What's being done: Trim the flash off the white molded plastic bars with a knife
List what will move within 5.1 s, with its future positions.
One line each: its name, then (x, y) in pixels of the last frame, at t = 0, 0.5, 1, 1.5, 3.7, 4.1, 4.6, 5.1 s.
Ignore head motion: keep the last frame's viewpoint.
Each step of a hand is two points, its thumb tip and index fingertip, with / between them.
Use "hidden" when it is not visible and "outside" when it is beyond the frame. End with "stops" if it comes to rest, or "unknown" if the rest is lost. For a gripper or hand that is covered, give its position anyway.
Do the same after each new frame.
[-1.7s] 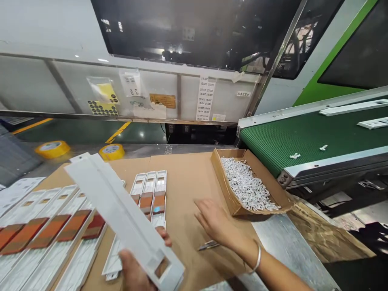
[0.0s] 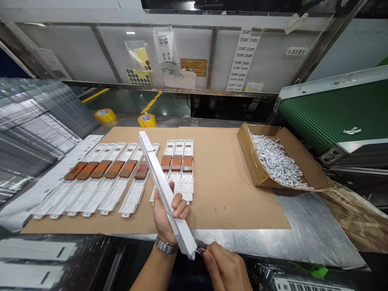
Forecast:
white molded plastic bar: (167, 194) (169, 195) (173, 195) (163, 189) (181, 190) (177, 185) (179, 186) (182, 185)
craft knife: (206, 255) (207, 256) (210, 258) (234, 243) (262, 242) (233, 237) (214, 243) (214, 243)
left hand: (160, 190)/(172, 184) (162, 190)/(174, 184) (166, 191)/(178, 184) (178, 195)/(178, 184) (163, 210)/(191, 204) (189, 189)/(183, 187) (191, 190)/(186, 193) (194, 191)/(189, 191)
right hand: (205, 252)/(210, 269) (206, 255)/(211, 272) (206, 258)/(212, 275) (231, 248)/(223, 239) (236, 228)/(230, 227) (233, 236)/(220, 233) (215, 243)/(218, 258) (216, 243)/(218, 259)

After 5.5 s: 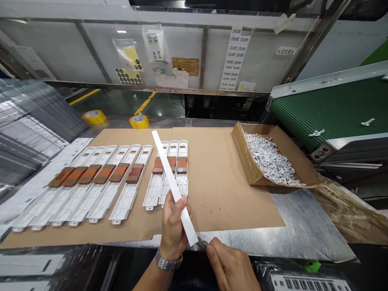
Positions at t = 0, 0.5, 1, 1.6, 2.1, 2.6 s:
white molded plastic bar: (174, 188) (174, 180) (168, 188) (149, 191) (149, 191) (157, 192)
craft knife: (207, 247) hidden hidden (217, 235) (216, 235) (226, 228)
left hand: (188, 194)/(182, 194) (177, 191)/(179, 185) (179, 193)/(172, 187) (183, 198)/(164, 201) (187, 198)/(164, 197) (183, 198)/(162, 191)

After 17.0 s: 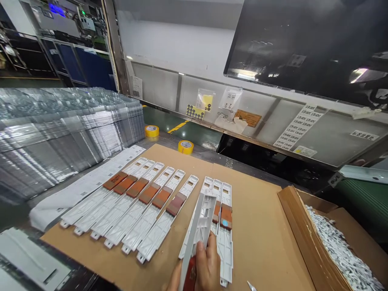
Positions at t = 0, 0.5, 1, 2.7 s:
white molded plastic bar: (197, 247) (193, 257) (192, 264) (172, 223)
reddish-brown block: (191, 273) (188, 285) outside (177, 207)
white molded plastic bar: (206, 188) (206, 188) (206, 188) (208, 219)
right hand: (201, 240)/(198, 230) (199, 244)/(199, 234) (197, 245)/(190, 251) (207, 251)/(201, 246)

